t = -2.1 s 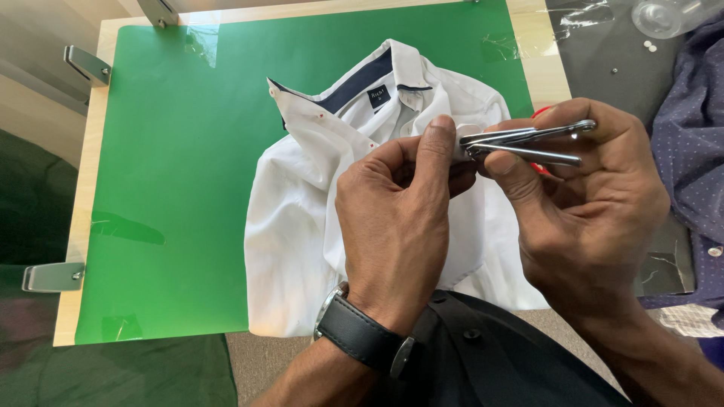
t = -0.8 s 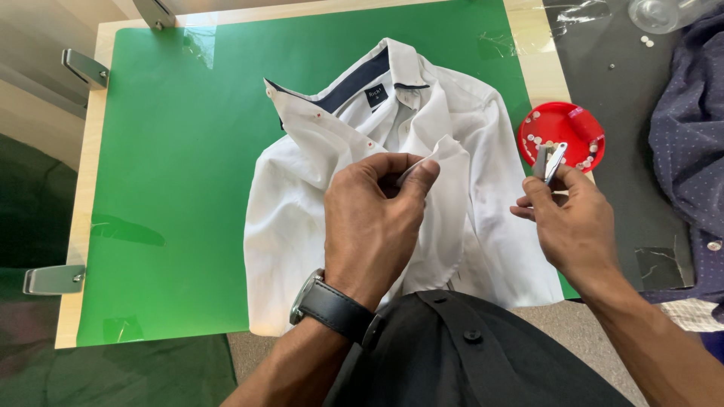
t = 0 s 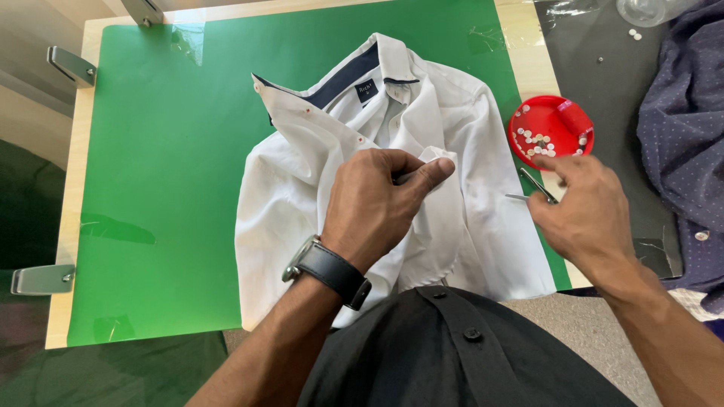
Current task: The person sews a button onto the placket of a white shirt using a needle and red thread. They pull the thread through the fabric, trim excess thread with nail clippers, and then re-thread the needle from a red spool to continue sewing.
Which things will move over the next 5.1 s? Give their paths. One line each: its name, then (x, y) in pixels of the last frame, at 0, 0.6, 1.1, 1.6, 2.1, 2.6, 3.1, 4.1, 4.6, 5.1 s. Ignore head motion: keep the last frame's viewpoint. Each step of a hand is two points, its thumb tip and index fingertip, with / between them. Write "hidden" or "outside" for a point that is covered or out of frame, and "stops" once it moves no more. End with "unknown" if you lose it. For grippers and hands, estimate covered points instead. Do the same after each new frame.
white shirt: (373, 187) (386, 206) (385, 205) (391, 196) (360, 185) (375, 180) (381, 179) stops
left hand: (448, 167)/(425, 191) (421, 146)/(405, 159) (423, 134)/(414, 138) (405, 113)/(391, 104) (446, 168)/(455, 132) (454, 168)/(441, 173) (461, 170)/(447, 180) (445, 149)/(426, 159) (445, 144)/(428, 156) (454, 158)/(437, 175)
right hand: (531, 193)/(532, 155) (499, 174)/(477, 181) (482, 182)/(464, 185) (480, 196)/(462, 195) (467, 201)/(449, 200) (489, 202)/(466, 206) (493, 195)/(476, 198) (474, 166)/(457, 178) (470, 176)/(455, 185) (525, 170)/(512, 177)

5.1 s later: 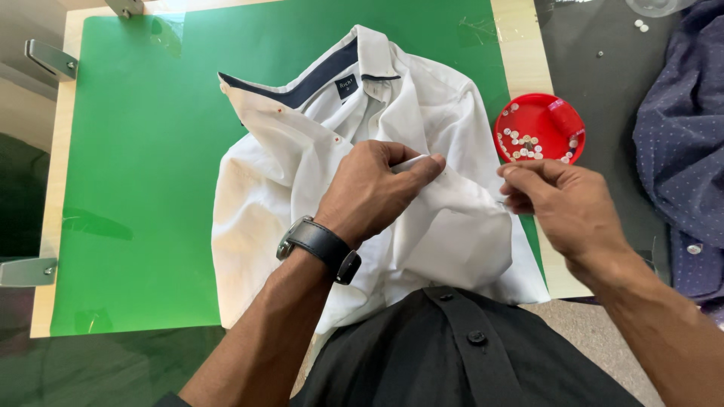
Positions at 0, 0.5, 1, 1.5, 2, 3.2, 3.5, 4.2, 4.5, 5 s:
white shirt: (362, 181) (349, 181) (348, 174) (348, 177) (348, 178) (358, 180) stops
small white button: hidden hidden hidden hidden hidden (477, 155) (452, 166) (444, 168) stops
left hand: (437, 162)/(421, 178) (435, 168)/(423, 180) (438, 166)/(425, 182) (436, 166)/(424, 184) (433, 167)/(421, 183) (427, 139)/(424, 182) (426, 136)/(420, 185) (438, 167)/(425, 178) (434, 168)/(421, 178) (430, 172)/(414, 172)
right hand: (512, 172)/(500, 178) (523, 151)/(525, 137) (524, 169)/(523, 157) (518, 166)/(524, 155) (516, 161)/(526, 156) (493, 158)/(480, 151) (461, 170)/(451, 171) (452, 170)/(449, 149) (463, 164)/(451, 154) (457, 176)/(436, 184)

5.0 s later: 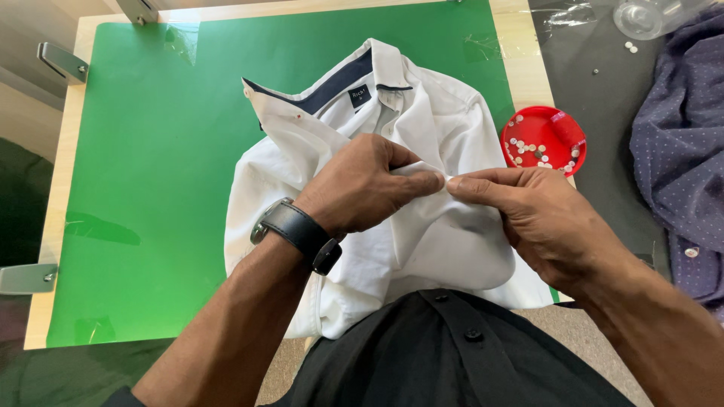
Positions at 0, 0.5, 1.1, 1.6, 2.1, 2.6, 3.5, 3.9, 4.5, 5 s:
small white button: (448, 180) (466, 202) (484, 211) (488, 214) (486, 212) (492, 203) (491, 191) (481, 191) stops
left hand: (438, 180)/(421, 180) (402, 176)/(394, 182) (344, 145)/(339, 138) (311, 133)/(316, 121) (409, 147)/(419, 108) (465, 177)/(449, 192) (469, 183)/(459, 185) (470, 184)/(456, 184) (469, 173)/(450, 177) (467, 187)/(453, 181)
right hand: (465, 184)/(443, 193) (472, 202)/(453, 210) (495, 213)/(477, 218) (500, 214)/(482, 221) (500, 213)/(477, 219) (504, 204)/(484, 209) (513, 189)/(483, 196) (494, 193)/(475, 199) (496, 188)/(476, 195) (492, 188)/(470, 195)

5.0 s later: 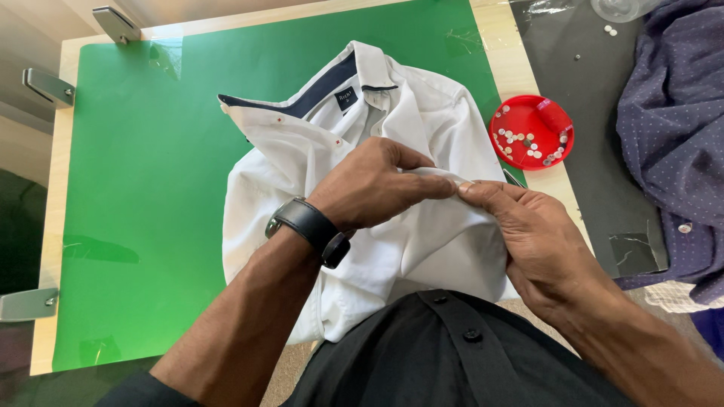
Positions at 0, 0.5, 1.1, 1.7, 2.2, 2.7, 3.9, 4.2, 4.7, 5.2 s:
small white button: (462, 185) (456, 186) (452, 199) hidden hidden hidden hidden hidden (413, 204) (413, 204)
sewing needle: hidden hidden hidden hidden hidden hidden hidden (501, 161) (498, 160) (458, 158)
left hand: (448, 187)/(436, 181) (442, 184)/(433, 180) (441, 194)/(429, 194) (402, 180)/(394, 173) (413, 196)/(406, 185) (418, 188)/(405, 172) (429, 221)/(420, 217) (417, 217)/(410, 213) (400, 198)/(396, 196) (388, 164)/(379, 161)
right hand: (473, 186)/(453, 194) (470, 188)/(448, 194) (466, 208)/(446, 213) (466, 212)/(467, 210) (462, 219)/(477, 207) (444, 223)/(450, 213) (509, 178)/(515, 160) (506, 169)/(511, 163) (501, 165)/(504, 166) (476, 142)/(466, 146)

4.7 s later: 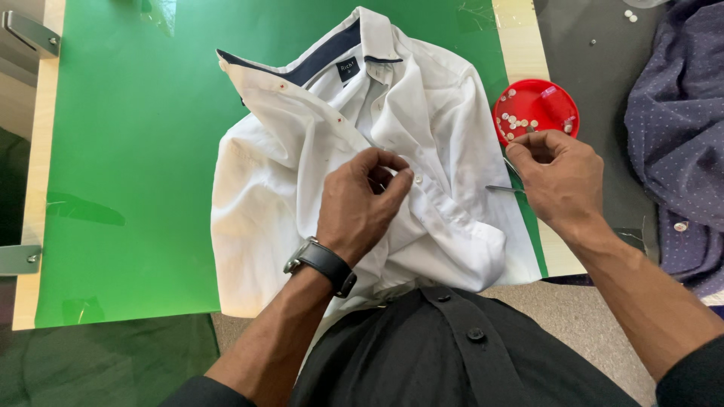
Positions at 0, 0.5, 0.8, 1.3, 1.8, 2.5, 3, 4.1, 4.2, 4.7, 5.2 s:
sewing needle: (508, 144) (471, 135) (470, 109) (459, 123) (437, 126) (462, 146) (498, 143) (479, 141) (478, 140) (465, 147) (453, 154)
red thread spool: (558, 105) (558, 105) (558, 105) (558, 105) (558, 105) (558, 105) (558, 105) (558, 105) (605, 81) (603, 81) (545, 139)
left hand: (406, 175)/(402, 173) (399, 136)/(388, 135) (465, 139)/(449, 125) (437, 125)/(438, 129) (421, 121)/(406, 116) (454, 136)/(426, 115) (481, 129)/(451, 104) (473, 132)/(450, 118) (470, 134)/(447, 118) (455, 137)/(430, 120) (448, 137)/(418, 119)
right hand: (511, 149)/(513, 151) (492, 120)/(480, 124) (494, 98)/(471, 103) (488, 109)/(469, 115) (479, 130)/(459, 137) (527, 137)/(513, 142) (539, 132)/(529, 139) (558, 123)/(580, 108) (559, 122)/(581, 104) (571, 104)/(554, 107) (465, 159)/(456, 150)

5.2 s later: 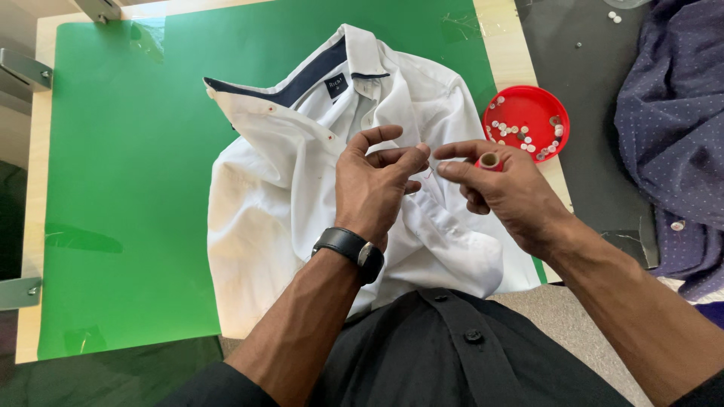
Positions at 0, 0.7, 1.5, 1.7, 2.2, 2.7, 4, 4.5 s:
sewing needle: (432, 165) (412, 171) (452, 194) (453, 197) (446, 161) (456, 164) hidden hidden
red thread spool: (490, 163) (474, 173) (506, 196) (505, 223) (493, 204) (490, 202) (467, 157) (468, 156)
left hand: (425, 150)/(398, 132) (392, 157)/(366, 143) (436, 171)/(418, 154) (429, 162)/(415, 148) (475, 186)/(457, 187) (459, 174)/(457, 174) (430, 167)/(430, 168) (435, 168)/(435, 169)
right hand: (444, 169)/(436, 160) (433, 175)/(429, 189) (468, 203)/(465, 212) (471, 191)/(464, 201) (473, 159)/(458, 171) (472, 154)/(457, 165) (478, 164)/(465, 154) (473, 162)/(465, 155)

